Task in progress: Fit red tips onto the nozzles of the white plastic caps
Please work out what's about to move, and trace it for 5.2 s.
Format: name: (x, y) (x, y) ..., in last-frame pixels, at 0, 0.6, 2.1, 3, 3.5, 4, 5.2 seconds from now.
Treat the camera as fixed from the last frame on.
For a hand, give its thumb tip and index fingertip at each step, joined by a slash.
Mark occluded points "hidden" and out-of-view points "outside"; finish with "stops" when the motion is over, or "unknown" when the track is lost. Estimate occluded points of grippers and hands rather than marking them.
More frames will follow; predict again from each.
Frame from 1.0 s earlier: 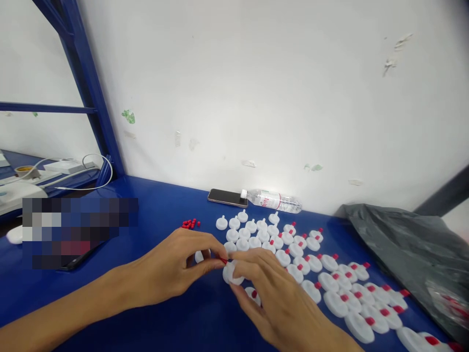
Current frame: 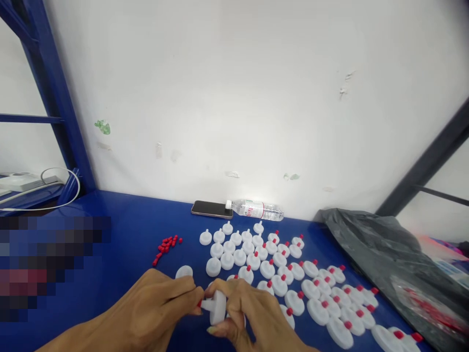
white plastic cap: (218, 307) (244, 256) (279, 235) stops
white plastic cap: (184, 274) (184, 274) (219, 259) (226, 261) (217, 278) (218, 276) (213, 299)
small red tip: (200, 304) (231, 250) hidden hidden hidden hidden hidden
small red tip: hidden hidden hidden hidden (202, 267) (203, 268) (230, 241)
left hand: (174, 296)/(202, 307) (197, 273)/(209, 262) (199, 249)/(199, 250) (161, 266)/(156, 275) (206, 261)/(206, 264) (206, 272)/(209, 268) (191, 304)/(198, 316)
right hand: (211, 324)/(234, 334) (248, 266)/(237, 232) (223, 267)/(217, 247) (230, 269)/(224, 252) (220, 285)/(213, 268) (221, 282)/(215, 259) (214, 304)/(210, 276)

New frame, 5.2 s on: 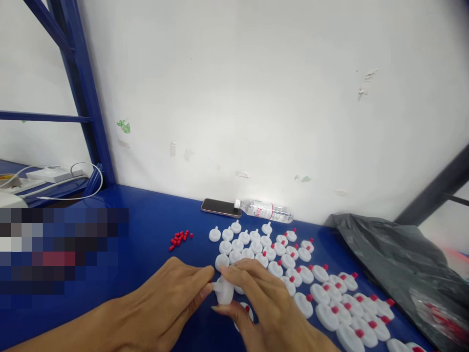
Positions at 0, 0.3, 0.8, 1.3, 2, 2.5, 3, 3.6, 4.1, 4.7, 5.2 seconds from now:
white plastic cap: (224, 290) (258, 240) (315, 233) hidden hidden hidden hidden hidden hidden hidden hidden
white plastic cap: (267, 229) (267, 229) (267, 229) (267, 229) (266, 229) (242, 252) (229, 269) (232, 279) (245, 255) (332, 250) hidden
small red tip: hidden hidden hidden hidden hidden (218, 251) (222, 265) (215, 274) (231, 251) hidden hidden
left hand: (203, 294)/(209, 306) (204, 249)/(195, 268) (180, 220)/(184, 228) (187, 230)/(189, 231) (198, 235)/(198, 238) (216, 251)/(219, 253) (219, 265)/(224, 267) (199, 285)/(219, 269) (208, 260)/(215, 269) (188, 236)/(185, 240) (185, 235)/(183, 242)
right hand: (224, 296)/(221, 269) (259, 247)/(249, 230) (314, 229)/(314, 230) (306, 221)/(306, 231) (272, 229)/(262, 226) (249, 264)/(241, 263) (235, 282)/(230, 280) (237, 284)/(233, 304) (246, 266)/(232, 243) (328, 243)/(328, 247) (315, 237)/(321, 244)

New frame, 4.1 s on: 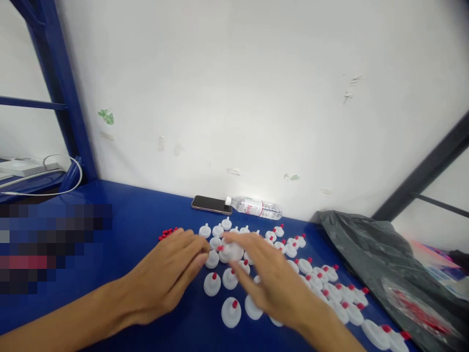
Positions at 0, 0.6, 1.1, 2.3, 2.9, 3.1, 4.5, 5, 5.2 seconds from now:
white plastic cap: (233, 252) (317, 244) hidden hidden hidden hidden hidden hidden hidden
white plastic cap: (256, 237) (256, 237) (256, 237) (241, 251) (224, 270) (226, 268) (207, 280) (254, 214) (254, 226)
small red tip: hidden hidden hidden hidden (212, 262) (213, 264) hidden (249, 209) (254, 220)
left hand: (197, 258)/(204, 267) (177, 234)/(174, 239) (174, 233)/(172, 240) (198, 235)/(195, 240) (213, 258)/(213, 264) (213, 261)/(214, 264) (182, 287)/(194, 297) (177, 208)/(181, 212) (175, 216)/(173, 216)
right hand: (235, 263)/(221, 240) (313, 239)/(314, 242) (303, 233)/(307, 240) (238, 258)/(233, 247) (220, 282)/(216, 265) (221, 281)/(216, 263) (224, 291)/(211, 308) (251, 215)/(247, 212) (254, 219)/(255, 220)

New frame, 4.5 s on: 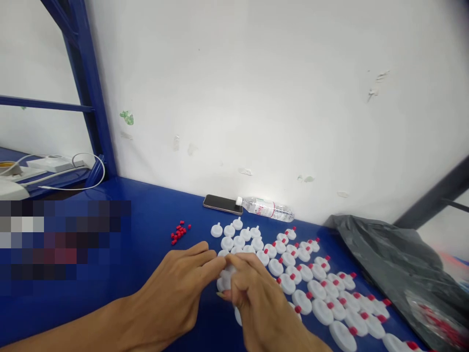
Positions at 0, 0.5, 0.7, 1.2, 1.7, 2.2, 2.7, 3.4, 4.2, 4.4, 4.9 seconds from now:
white plastic cap: (226, 278) (269, 214) (268, 226) (268, 234) stops
white plastic cap: (255, 233) (255, 233) (255, 233) (255, 233) (253, 227) (233, 251) (224, 257) (253, 224) (261, 233) stops
small red tip: hidden (263, 210) (267, 221) (268, 222) (270, 225) stops
small red tip: hidden hidden hidden hidden hidden (219, 244) (213, 252) (245, 218) (263, 227) hidden hidden
left hand: (199, 282)/(211, 294) (192, 206)/(195, 210) (189, 213)/(186, 214) (189, 218)/(187, 215) (212, 222)/(211, 227) (222, 244)/(221, 247) (205, 249)/(209, 265) (199, 216)/(204, 219) (192, 225)/(192, 231) (196, 220)/(196, 225) (204, 219)/(207, 221)
right hand: (240, 289)/(229, 305) (264, 215)/(260, 213) (266, 220)/(267, 220) (264, 224)/(260, 228) (252, 229)/(246, 227) (229, 260)/(225, 246) (236, 261)/(223, 268) (252, 229)/(243, 214) (263, 227)/(261, 229) (263, 223)/(259, 224) (259, 233)/(255, 232)

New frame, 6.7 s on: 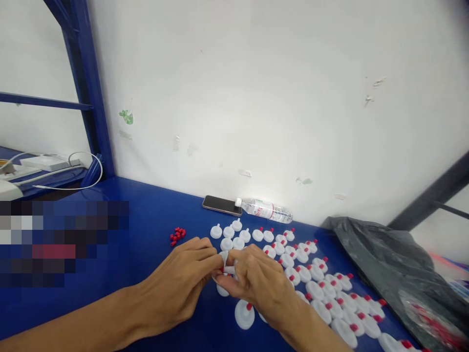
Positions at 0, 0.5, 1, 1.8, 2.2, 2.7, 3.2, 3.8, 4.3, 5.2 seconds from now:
white plastic cap: (229, 269) (236, 256) (259, 235) hidden hidden hidden hidden hidden hidden hidden
white plastic cap: (248, 254) (248, 254) (248, 254) (248, 254) (249, 254) (253, 242) (241, 244) (232, 254) (226, 263) (250, 252)
small red tip: (222, 252) (224, 252) (262, 228) hidden hidden hidden hidden hidden hidden hidden
small red tip: hidden hidden hidden hidden hidden hidden (218, 242) (219, 251) (214, 261) (252, 243)
left hand: (210, 266)/(216, 287) (214, 252)/(214, 268) (184, 210)/(190, 200) (182, 231)/(181, 236) (185, 229)/(182, 237) (209, 233)/(212, 233) (218, 243)/(223, 241) (216, 253)/(225, 249) (205, 260)/(217, 271) (189, 227)/(190, 227)
right hand: (221, 272)/(235, 287) (219, 263)/(231, 252) (256, 229)/(255, 232) (255, 232)/(252, 237) (249, 248)/(251, 253) (254, 238)/(248, 242) (237, 248)/(234, 241) (226, 267)/(227, 243) (220, 276)/(216, 259) (251, 245)/(249, 248)

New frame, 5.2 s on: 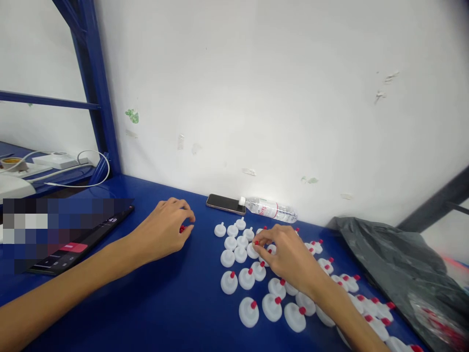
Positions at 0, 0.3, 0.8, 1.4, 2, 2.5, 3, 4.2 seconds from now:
white plastic cap: (248, 235) (248, 235) (256, 232) (237, 254) (235, 251) (229, 262) (264, 226) hidden
small red tip: hidden hidden (197, 218) (223, 248) (219, 248) (216, 259) (259, 219) hidden
left hand: (193, 225)/(194, 225) (189, 230)/(190, 232) (201, 220)/(205, 218) (224, 242)/(227, 248) (217, 246)/(219, 260) (205, 252)/(216, 268) (193, 207)/(192, 191) (187, 227)/(184, 220)
right hand: (255, 244)/(254, 247) (254, 237)/(252, 238) (252, 238)/(248, 228) (236, 263)/(230, 258) (236, 264)/(231, 251) (231, 268)/(231, 272) (262, 226)/(258, 219) (247, 240)/(238, 245)

